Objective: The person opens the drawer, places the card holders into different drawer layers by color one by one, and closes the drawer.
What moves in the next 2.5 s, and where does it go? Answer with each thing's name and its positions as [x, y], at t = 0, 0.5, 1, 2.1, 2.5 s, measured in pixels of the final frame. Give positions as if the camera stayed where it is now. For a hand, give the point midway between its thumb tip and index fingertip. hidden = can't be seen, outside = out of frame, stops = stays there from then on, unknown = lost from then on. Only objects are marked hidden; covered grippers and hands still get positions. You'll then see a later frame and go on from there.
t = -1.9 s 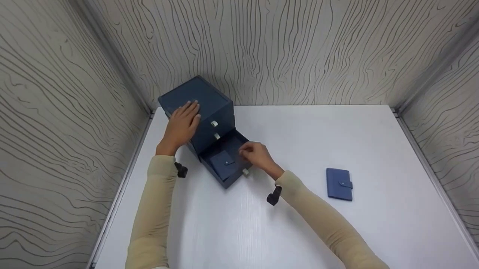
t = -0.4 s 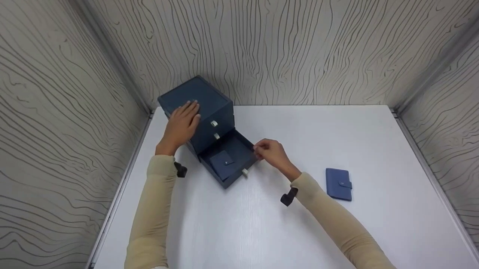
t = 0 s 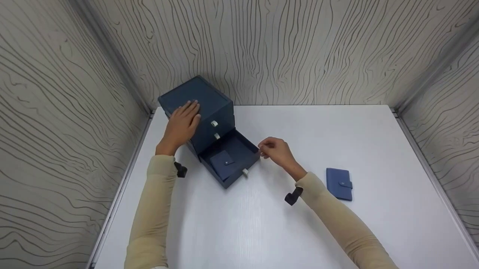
right hand: [265, 153] [270, 153] [277, 153] [293, 149] unknown

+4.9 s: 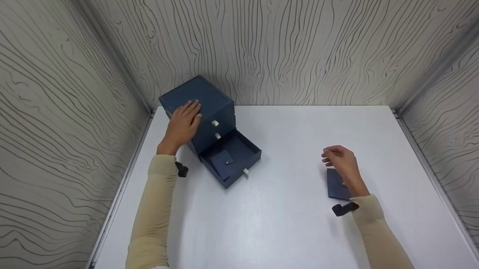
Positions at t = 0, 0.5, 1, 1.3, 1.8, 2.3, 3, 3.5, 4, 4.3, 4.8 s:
right hand: [330, 156] [334, 160] [339, 164] [343, 166] [350, 171] [355, 176] [354, 183] [354, 184] [354, 183] [354, 183] [353, 179]

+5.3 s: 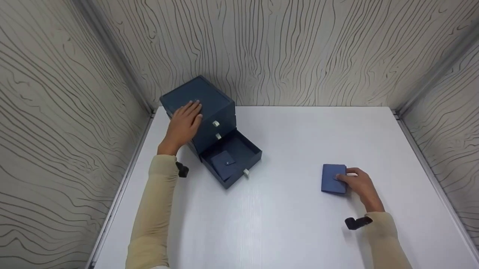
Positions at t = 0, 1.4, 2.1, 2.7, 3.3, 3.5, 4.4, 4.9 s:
blue card holder: [334, 179] [332, 174] [331, 170] [330, 166] [327, 162] [327, 161] [320, 155] [316, 151]
right hand: [348, 179] [348, 175] [347, 171] [345, 166] [342, 162] [341, 161] [334, 155] [329, 151]

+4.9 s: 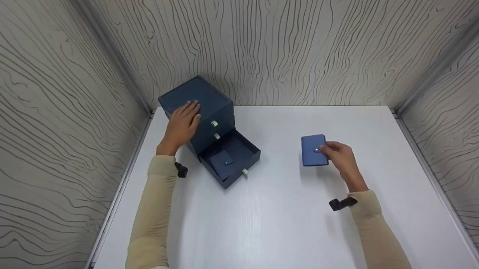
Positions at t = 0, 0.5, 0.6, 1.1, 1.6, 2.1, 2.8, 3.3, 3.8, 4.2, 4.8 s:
blue card holder: [314, 150] [310, 147] [309, 147] [304, 145] [300, 144] [294, 143] [284, 144] [277, 143] [269, 142] [263, 142] [255, 142]
right hand: [328, 151] [324, 147] [323, 147] [318, 145] [313, 144] [308, 143] [297, 144] [289, 143] [281, 142] [275, 141] [267, 142]

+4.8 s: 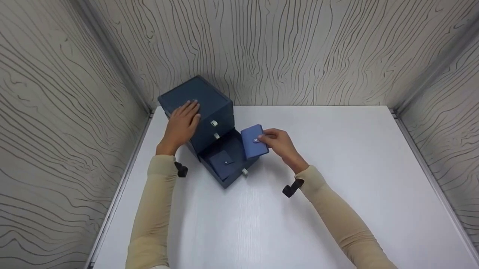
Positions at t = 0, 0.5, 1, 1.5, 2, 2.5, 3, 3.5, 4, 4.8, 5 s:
blue card holder: [254, 141] [248, 143] [245, 145] [242, 147] [240, 148] [238, 149] stops
right hand: [266, 141] [260, 142] [257, 144] [253, 145] [251, 146] [248, 148] [249, 151] [252, 151] [253, 151] [254, 153] [255, 155]

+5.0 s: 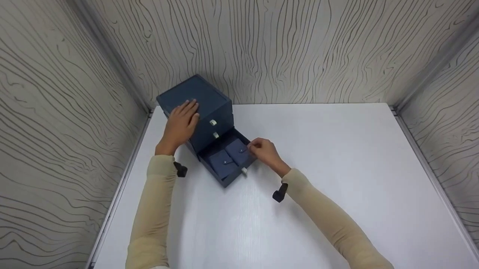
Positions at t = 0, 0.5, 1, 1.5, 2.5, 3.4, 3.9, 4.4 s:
right hand: [255, 154] [257, 159] [257, 169] [252, 176] [249, 181] [249, 178] [246, 176] [244, 172]

